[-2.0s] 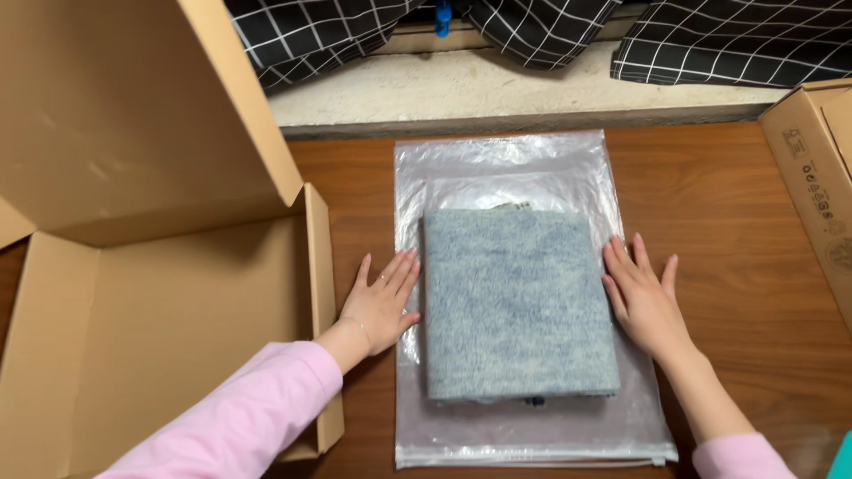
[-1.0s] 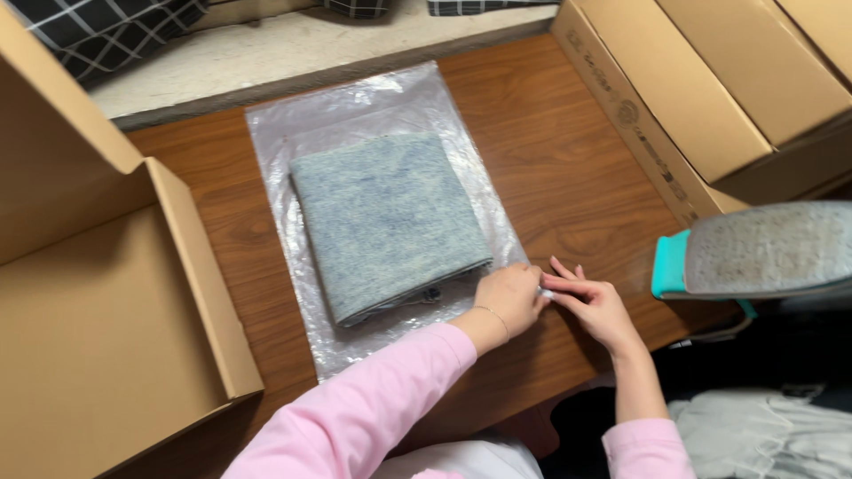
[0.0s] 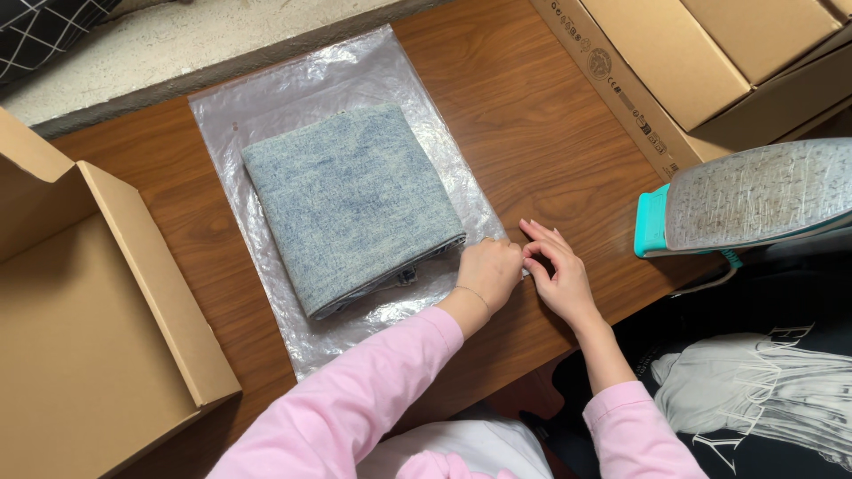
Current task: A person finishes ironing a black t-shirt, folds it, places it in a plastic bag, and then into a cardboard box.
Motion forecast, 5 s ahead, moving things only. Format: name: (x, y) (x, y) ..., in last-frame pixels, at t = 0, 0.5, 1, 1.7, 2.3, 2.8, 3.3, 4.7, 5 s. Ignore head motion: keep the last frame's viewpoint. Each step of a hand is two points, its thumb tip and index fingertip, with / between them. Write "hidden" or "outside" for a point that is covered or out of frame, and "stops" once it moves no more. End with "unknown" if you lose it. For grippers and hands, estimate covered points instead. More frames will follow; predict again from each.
light blue denim jeans: (350, 206) (350, 206) (350, 206) (350, 203) (349, 228) (389, 419) outside outside outside
clear plastic zip bag: (351, 206) (353, 205) (346, 209) (411, 337) stops
left hand: (514, 264)/(507, 263) (415, 328)/(409, 315) (311, 367)/(299, 381) (305, 229)/(274, 234) (311, 219)/(304, 223) (323, 382)/(344, 356) outside outside outside
right hand: (521, 260)/(523, 260) (521, 256)/(522, 258) (522, 256)/(522, 262) (445, 204)/(469, 187) (409, 215)/(439, 213) (474, 459)/(498, 406) outside outside outside

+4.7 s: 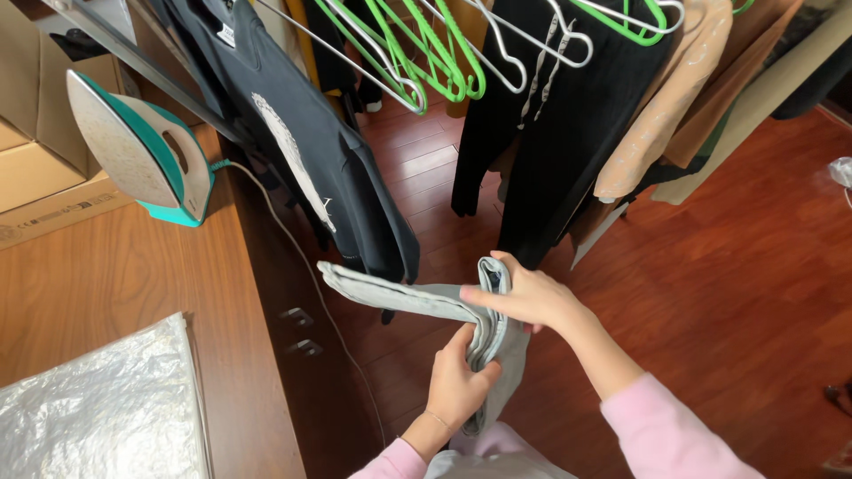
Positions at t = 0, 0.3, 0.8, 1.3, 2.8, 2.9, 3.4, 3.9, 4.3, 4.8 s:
light blue denim jeans: (477, 326) (475, 355) (505, 302) (458, 335) (511, 338) (532, 359) (473, 359) (436, 305) (415, 303) (339, 366)
white wire hanger: (357, 56) (357, 56) (357, 56) (357, 56) (357, 56) (357, 56) (357, 56) (357, 56) (357, 56) (297, 12)
left hand: (491, 365)/(488, 352) (504, 363)/(473, 361) (446, 316)/(437, 336) (449, 309)/(439, 299) (487, 320)/(464, 337) (499, 332)/(491, 334) (451, 287)/(440, 280) (325, 287)/(291, 272) (327, 284)/(311, 277) (290, 321)/(286, 301)
right hand: (463, 291)/(489, 256) (510, 300)/(505, 288) (547, 285)/(571, 274) (537, 334)/(532, 333) (600, 313)/(596, 303) (582, 302)/(567, 288) (463, 329)/(462, 277) (564, 229)/(578, 224) (513, 174)/(517, 154) (365, 46)/(370, 51)

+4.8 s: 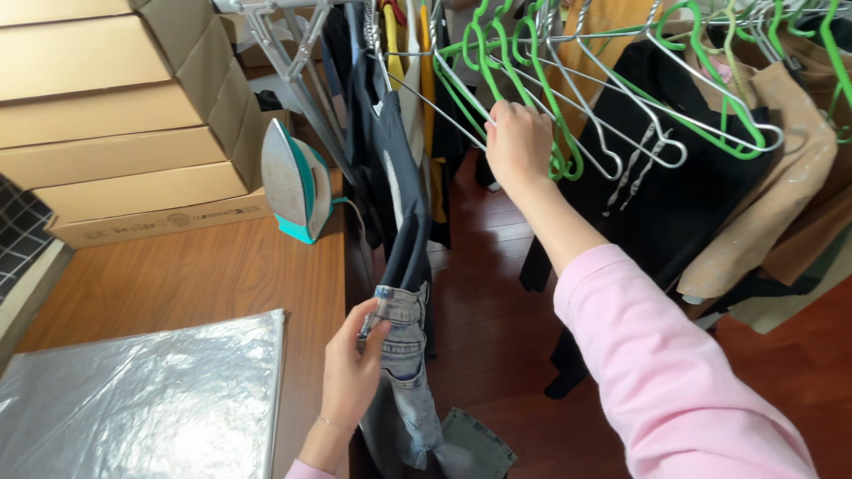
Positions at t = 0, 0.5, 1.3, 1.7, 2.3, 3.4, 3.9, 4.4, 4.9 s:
light blue denim jeans: (410, 379) (411, 380) (443, 391) (435, 400) (437, 412) (441, 439) (426, 418) (433, 420) (439, 426)
white wire hanger: (450, 93) (499, 141) (590, 359) (591, 371) (598, 381) (579, 430) (493, 353) (462, 363) (462, 358)
left hand: (384, 325)/(383, 308) (385, 316)/(383, 295) (416, 307)/(406, 286) (418, 329)/(410, 281) (415, 330)/(414, 290) (380, 358)/(402, 357) (302, 340)/(320, 339) (267, 321)/(284, 320) (273, 308)/(293, 307)
right hand: (491, 122)/(495, 126) (578, 211)/(574, 213) (718, 438)/(688, 418) (720, 444)/(687, 419) (731, 443)/(699, 417) (472, 379)/(458, 366) (547, 371)/(546, 355) (660, 401)/(593, 418) outside/(620, 444)

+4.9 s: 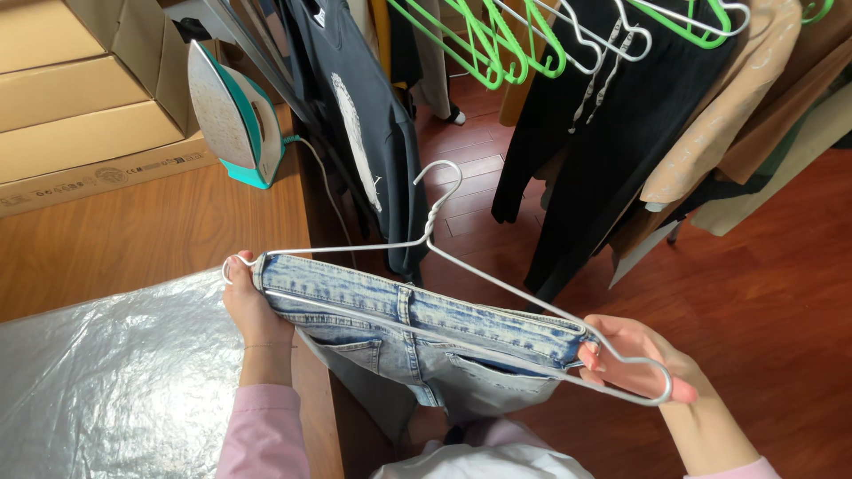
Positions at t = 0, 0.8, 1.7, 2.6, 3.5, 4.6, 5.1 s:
light blue denim jeans: (415, 349) (418, 335) (573, 335) (468, 213) (401, 73) hidden hidden
white wire hanger: (433, 282) (409, 275) (633, 276) (447, 125) outside hidden hidden
left hand: (229, 256)/(252, 253) (223, 320)/(269, 298) (463, 225)/(492, 243) (381, 89)/(346, 85) (367, 99)/(345, 73) outside outside
right hand: (692, 394)/(587, 344) (559, 274)/(571, 279) (696, 307)/(689, 297) (449, 133)/(435, 120) (382, 13)/outside (207, 384)/(193, 386) outside

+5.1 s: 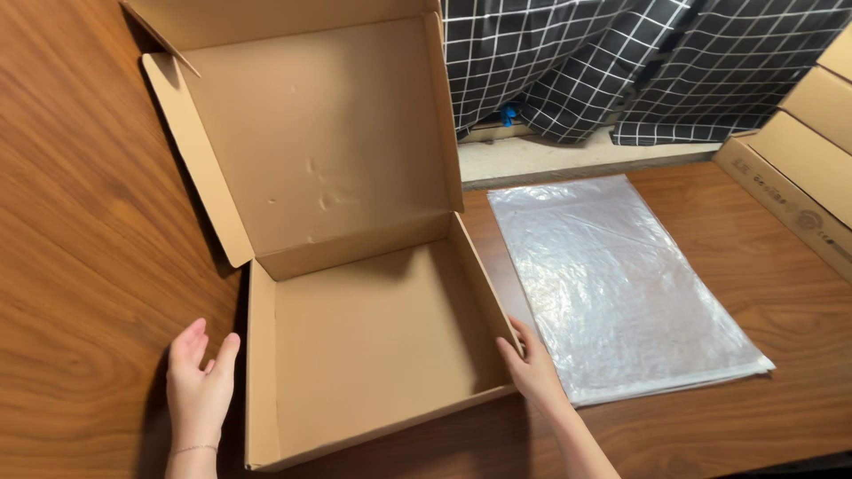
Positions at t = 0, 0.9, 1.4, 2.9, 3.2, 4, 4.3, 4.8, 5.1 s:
brown cardboard mailer box: (359, 259) (368, 256) (407, 280) (412, 252) (400, 267) (402, 294) (405, 309) (457, 417) outside
left hand: (231, 339)/(204, 322) (216, 222)/(245, 220) (222, 337)/(269, 315) (182, 347)/(201, 307) (167, 360)/(173, 323) (159, 329)/(213, 306) (194, 354)/(188, 298) outside outside
right hand: (501, 340)/(503, 317) (509, 325)/(508, 310) (562, 288)/(543, 292) (633, 228)/(589, 242) (600, 209)/(594, 244) (602, 205)/(578, 199) (600, 230)/(583, 199) (677, 389)/(627, 355) outside/(628, 460)

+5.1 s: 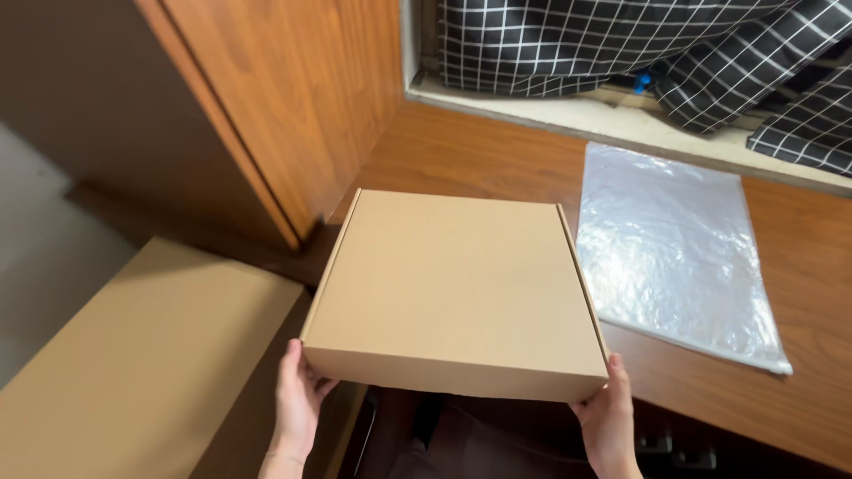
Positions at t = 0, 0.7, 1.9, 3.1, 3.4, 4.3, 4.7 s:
brown cardboard mailer box: (455, 293) (228, 455) outside outside outside hidden hidden
left hand: (290, 344)/(317, 328) outside/(198, 449) outside/(33, 468) (46, 440)/(51, 438) (55, 446)/(45, 442) outside outside
right hand: (616, 358)/(589, 339) (539, 393)/(519, 362) (436, 267)/(425, 254) (310, 295)/(304, 296) (299, 293)/(289, 297) (244, 343)/(244, 340) (200, 373)/(203, 369)

